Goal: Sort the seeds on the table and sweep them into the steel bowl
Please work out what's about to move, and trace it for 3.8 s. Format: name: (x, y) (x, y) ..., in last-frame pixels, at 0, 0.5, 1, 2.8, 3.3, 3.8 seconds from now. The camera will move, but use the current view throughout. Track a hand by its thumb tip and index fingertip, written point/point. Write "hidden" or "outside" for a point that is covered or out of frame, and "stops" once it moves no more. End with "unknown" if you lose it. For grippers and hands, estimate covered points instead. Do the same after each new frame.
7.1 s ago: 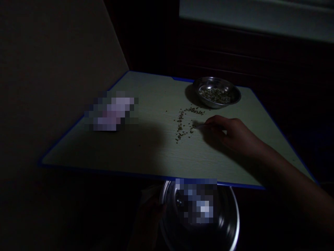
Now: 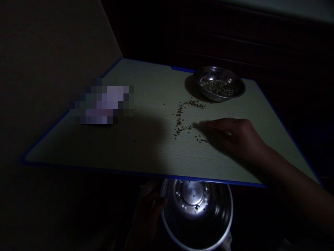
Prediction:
clear plastic scraper: (200, 125) (200, 122) (196, 123) (198, 121) (196, 125) (201, 139)
right hand: (214, 133)/(203, 126) (209, 128)/(200, 122) (208, 130)/(197, 125) (209, 127)/(197, 122) (206, 131)/(196, 126) (217, 144)/(201, 140)

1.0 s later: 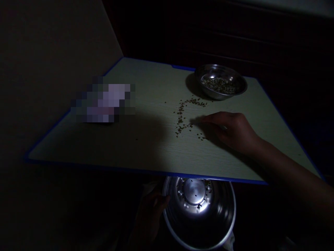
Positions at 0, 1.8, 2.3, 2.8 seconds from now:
clear plastic scraper: (197, 121) (199, 118) (197, 122) (202, 137)
right hand: (210, 128)/(198, 122) (211, 125)/(198, 120) (207, 128)/(197, 123) (218, 142)/(202, 138)

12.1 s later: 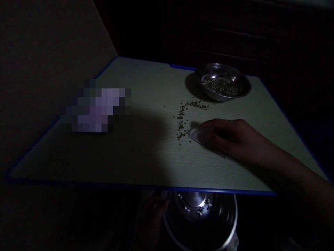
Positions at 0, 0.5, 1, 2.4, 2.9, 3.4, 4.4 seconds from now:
clear plastic scraper: (201, 137) (200, 132) (200, 132) (203, 123) (213, 120) (231, 116) (199, 127)
right hand: (212, 138)/(199, 129) (208, 136)/(198, 127) (207, 132)/(199, 123) (207, 122)/(204, 112) (214, 119)/(212, 110) (237, 118)/(235, 110) (210, 135)/(198, 127)

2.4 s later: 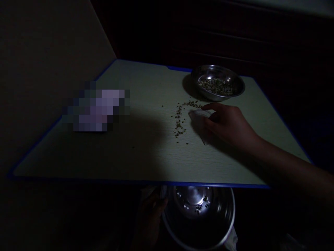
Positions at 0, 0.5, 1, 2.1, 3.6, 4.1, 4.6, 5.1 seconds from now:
clear plastic scraper: (200, 122) (209, 119) (227, 114) (195, 125) (196, 133) (194, 131) (198, 136) (200, 130)
right hand: (203, 120)/(200, 111) (210, 118)/(208, 110) (232, 116)/(230, 109) (206, 133)/(195, 125) (209, 140)/(196, 136) (206, 137)/(194, 132) (211, 143)/(196, 138) (217, 141)/(203, 133)

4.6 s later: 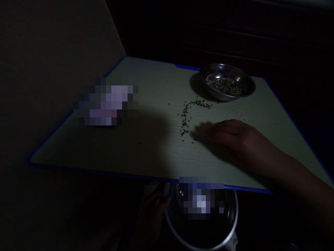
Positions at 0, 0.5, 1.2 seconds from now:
clear plastic scraper: (204, 135) (206, 130) (201, 127)
right hand: (216, 143)/(202, 137) (223, 142)/(209, 133) (212, 133)/(199, 126)

